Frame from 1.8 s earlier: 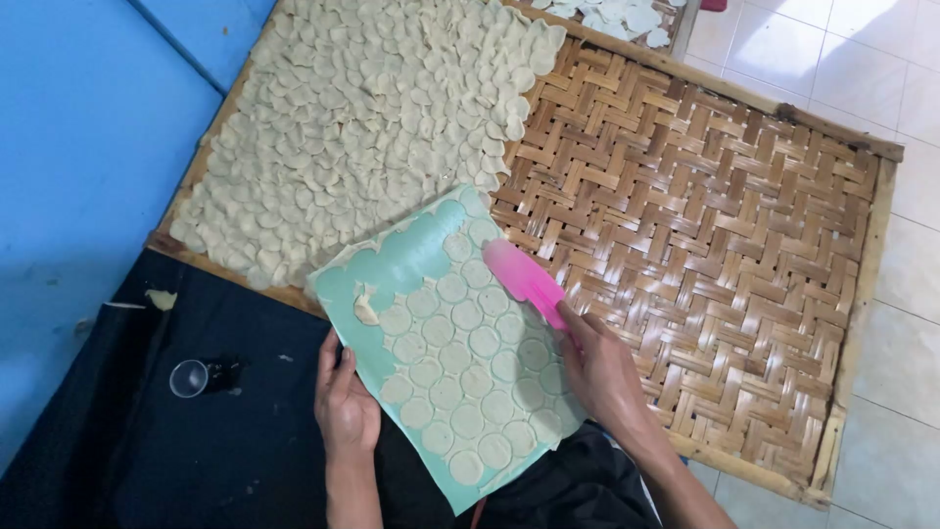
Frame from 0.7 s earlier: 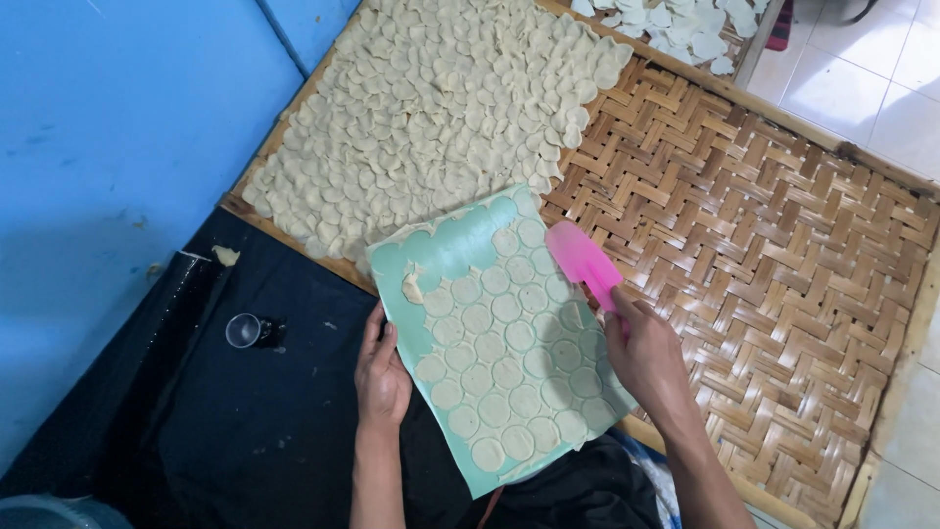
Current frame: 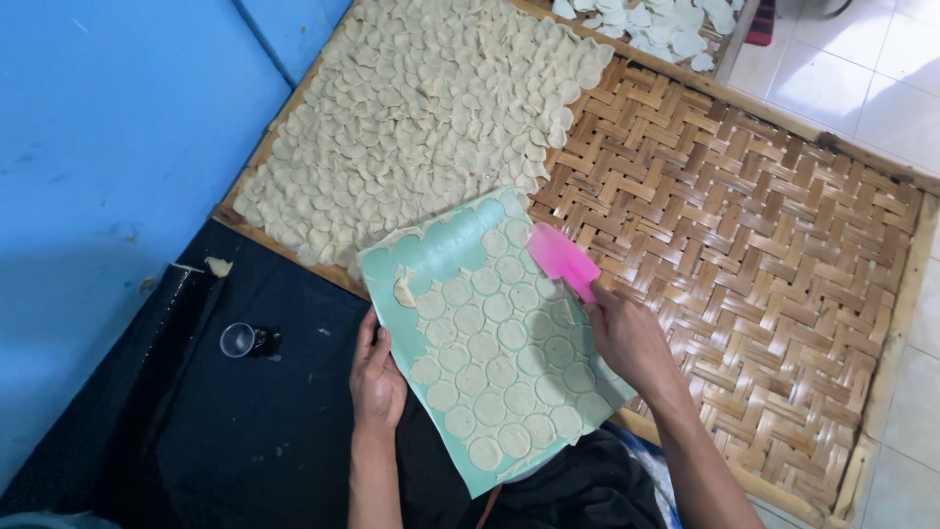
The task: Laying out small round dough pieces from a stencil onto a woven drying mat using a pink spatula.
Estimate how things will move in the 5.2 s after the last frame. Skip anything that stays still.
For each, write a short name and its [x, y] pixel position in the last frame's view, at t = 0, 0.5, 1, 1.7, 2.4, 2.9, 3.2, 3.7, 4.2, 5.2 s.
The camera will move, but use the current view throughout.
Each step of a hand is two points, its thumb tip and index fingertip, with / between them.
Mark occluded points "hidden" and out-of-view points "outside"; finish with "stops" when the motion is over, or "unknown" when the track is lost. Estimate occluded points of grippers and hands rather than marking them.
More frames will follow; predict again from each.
pink spatula: [568, 263] [565, 256] [573, 248] [591, 185] [566, 246] [549, 258] [558, 255] [551, 257] [538, 260] [589, 192]
round dough piece: [519, 234] [519, 234] [527, 216] [551, 154] [553, 149] [553, 149] [553, 149] [553, 149] [553, 149] hidden
round dough piece: [495, 242] [495, 242] [495, 242] [495, 242] [495, 242] [495, 242] [495, 242] [495, 242] [484, 241] [548, 164]
right hand: [590, 306]/[591, 290] [589, 298]/[589, 275] [598, 297]/[599, 276] [604, 222]/[608, 207] [597, 289]/[596, 265] [579, 299]/[580, 273] [584, 297]/[585, 271] [579, 296]/[578, 274] [573, 301]/[572, 278] [608, 231]/[613, 216]

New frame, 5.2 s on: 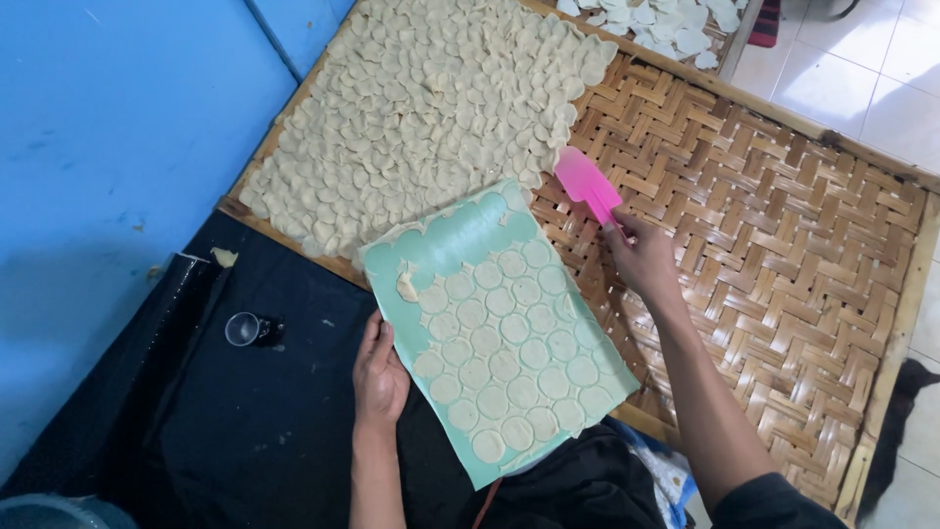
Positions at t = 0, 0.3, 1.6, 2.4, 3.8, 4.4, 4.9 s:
green plastic stencil sheet: [496, 331] [497, 330] [500, 334] [494, 351] [480, 350] stops
pink spatula: [592, 188] [604, 181] [591, 274] [608, 221] [594, 280] [575, 302] [567, 315]
round dough piece: [538, 254] [538, 254] [538, 254] [560, 194] hidden hidden hidden
left hand: [384, 322]/[395, 300] [384, 323]/[398, 302] [384, 326]/[393, 302] [381, 374]/[391, 347] [386, 394]/[399, 364] stops
right hand: [611, 227]/[616, 212] [624, 228]/[629, 201] [621, 316]/[621, 292] [632, 272]/[638, 251] [620, 338]/[624, 306] [608, 352]/[609, 322] [609, 362]/[602, 330]

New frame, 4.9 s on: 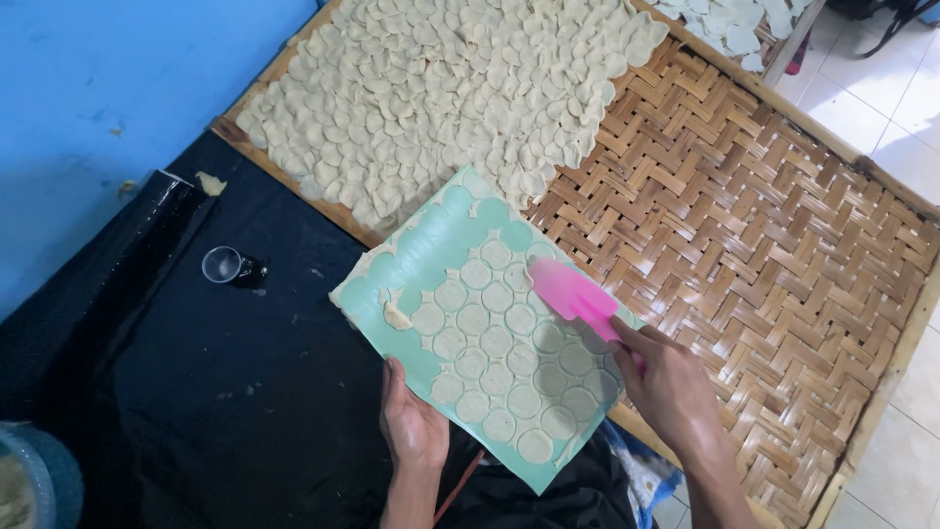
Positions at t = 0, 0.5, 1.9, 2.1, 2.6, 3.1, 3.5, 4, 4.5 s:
pink spatula: [580, 300] [569, 298] [526, 240] [532, 239] [511, 271] [537, 244] [516, 244] [547, 215] [624, 143]
round dough piece: [539, 259] [517, 275] [470, 234] [467, 231] [465, 231] [464, 232] [461, 228] [501, 183] [591, 109]
left hand: [389, 358]/[403, 330] [389, 358]/[404, 331] [394, 357]/[407, 328] [393, 356]/[406, 328] [391, 355]/[405, 328] [389, 355]/[401, 331] [388, 354]/[402, 332] [387, 352]/[401, 329] [397, 333]/[408, 311]
right hand: [618, 351]/[614, 319] [607, 346]/[603, 325] [566, 282]/[559, 254] [567, 285]/[566, 258] [560, 313]/[542, 284] [573, 292]/[571, 263] [556, 282]/[552, 264] [579, 262]/[571, 251] [637, 185]/[645, 175]

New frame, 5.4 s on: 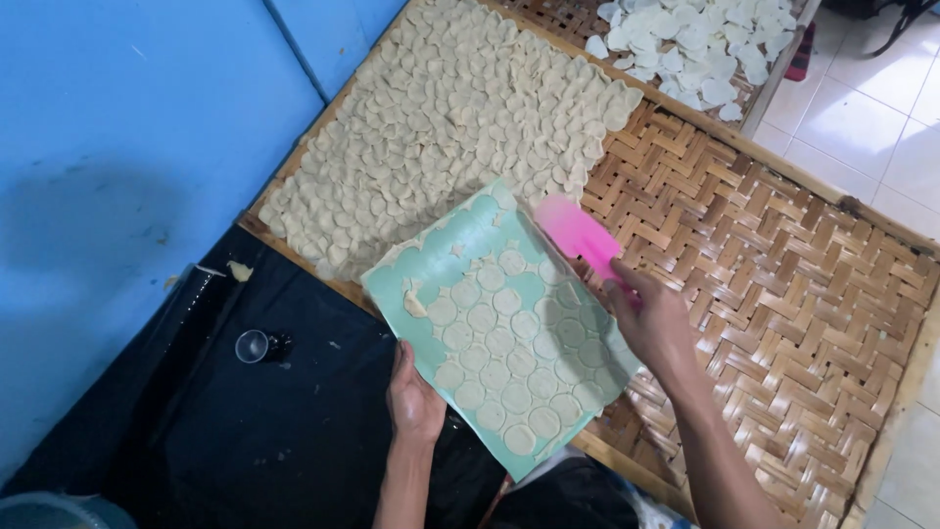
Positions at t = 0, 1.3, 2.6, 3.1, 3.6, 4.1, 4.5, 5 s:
green plastic stencil sheet: [504, 328] [503, 320] [535, 302] stops
pink spatula: [585, 240] [550, 279] [677, 131] [614, 217] [580, 274] [572, 246] [596, 276] [569, 278]
round dough piece: [513, 262] [506, 256] [647, 98] stops
round dough piece: hidden hidden [539, 278] [539, 278] [539, 278] [539, 278] [539, 278] [530, 257]
left hand: [403, 342]/[418, 317] [406, 338]/[420, 314] [439, 312]/[444, 290] stops
right hand: [614, 284]/[617, 258] [581, 324]/[581, 306] [676, 163]/[684, 152] [634, 264]/[641, 244] [607, 321]/[607, 297] [603, 290]/[600, 267] [618, 320]/[624, 296] [599, 320]/[597, 298]

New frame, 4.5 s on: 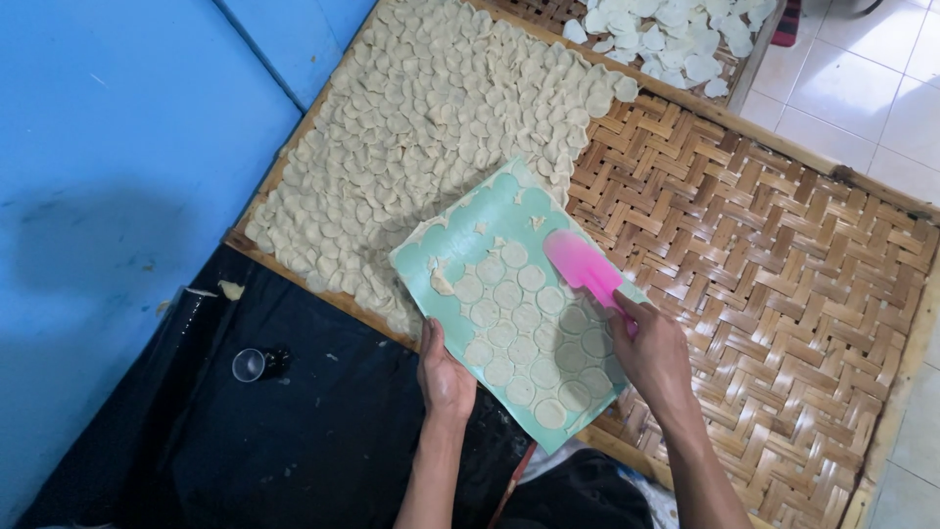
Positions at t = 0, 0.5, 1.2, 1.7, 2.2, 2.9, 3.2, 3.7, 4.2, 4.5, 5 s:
pink spatula: [589, 270] [563, 274] [633, 160] [661, 122] [681, 120] [569, 259] [548, 270] [565, 255] [567, 273] [564, 281] [550, 283]
round dough piece: [532, 278] [519, 257] [600, 128] [632, 88] [652, 91] stops
right hand: [613, 314]/[618, 289] [595, 315]/[592, 292] [648, 206]/[648, 196] [665, 165]/[669, 157] [685, 161]/[694, 150] [603, 303]/[603, 278] [584, 313]/[581, 286] [593, 305]/[594, 277] [597, 321]/[597, 293] [598, 331]/[599, 303] [583, 325]/[581, 302]

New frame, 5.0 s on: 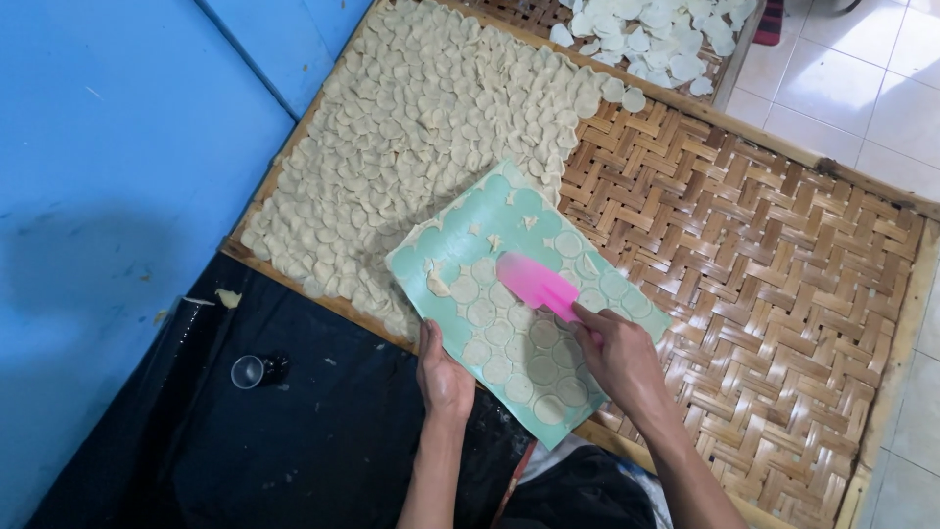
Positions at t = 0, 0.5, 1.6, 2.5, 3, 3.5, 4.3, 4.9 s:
pink spatula: [543, 288] [530, 287] [680, 135] [581, 273] [575, 291] [607, 242] [694, 138] [618, 226]
round dough piece: [485, 270] [479, 269] [650, 104] stops
round dough piece: hidden hidden [528, 271] [528, 271] [527, 271] [567, 212] [666, 105] [666, 104]
right hand: [577, 329]/[575, 306] [566, 328]/[564, 310] [685, 174]/[692, 167] [613, 318]/[614, 292] [607, 331]/[606, 309] [635, 297]/[631, 280] [692, 182]/[702, 165] [647, 271]/[650, 250]

